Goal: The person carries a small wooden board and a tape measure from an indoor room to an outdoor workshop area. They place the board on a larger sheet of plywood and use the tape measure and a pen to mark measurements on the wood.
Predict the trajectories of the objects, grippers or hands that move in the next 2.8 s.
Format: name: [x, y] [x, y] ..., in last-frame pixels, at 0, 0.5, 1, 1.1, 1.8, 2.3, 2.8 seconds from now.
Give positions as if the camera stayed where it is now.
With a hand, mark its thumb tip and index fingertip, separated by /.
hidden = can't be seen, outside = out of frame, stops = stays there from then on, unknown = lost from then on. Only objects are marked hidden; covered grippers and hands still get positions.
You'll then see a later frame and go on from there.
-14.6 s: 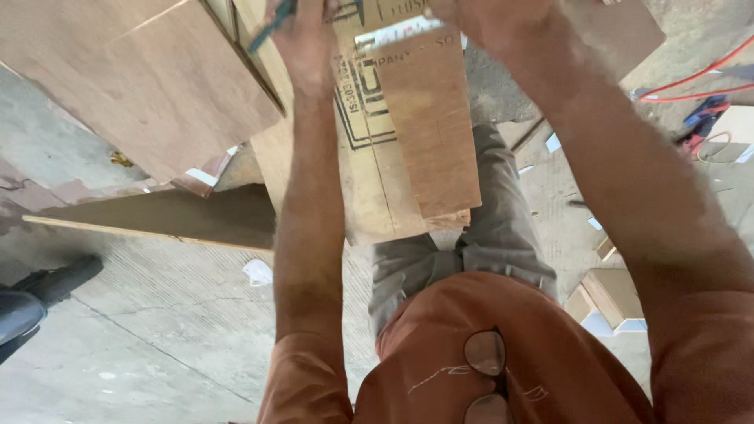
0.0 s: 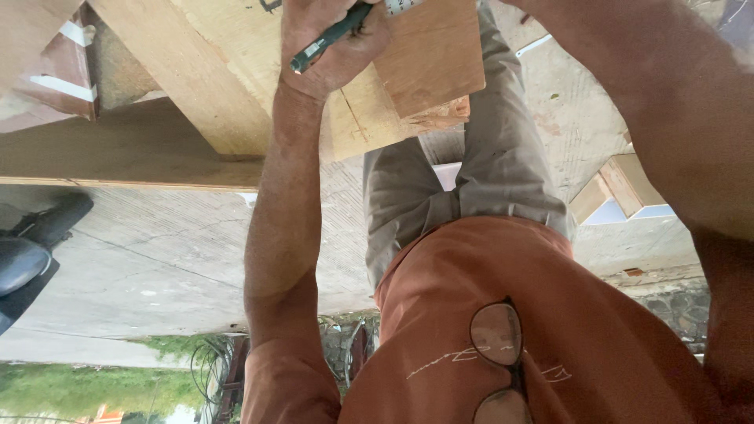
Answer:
small reddish-brown wooden board: [431, 47] [431, 47] [431, 47] [431, 47] outside outside outside
blue tape measure: hidden hidden hidden [385, 33] [244, 27] [130, 23] [130, 23]
dark green pen: hidden [331, 44] [253, 33] [266, 94] [173, 32] outside outside

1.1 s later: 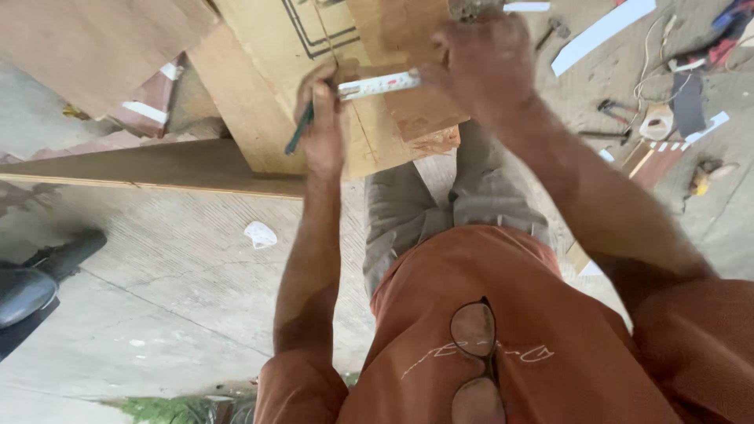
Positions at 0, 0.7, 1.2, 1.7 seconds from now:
small reddish-brown wooden board: [403, 47] [404, 24] [443, 43] [447, 23]
blue tape measure: [395, 81] [293, 75] [215, 70] [215, 70]
dark green pen: [302, 125] [242, 77] [355, 18] outside
left hand: [317, 89]/[326, 65] [253, 38]/[209, 18] outside outside
right hand: [425, 72]/[446, 45] outside outside outside

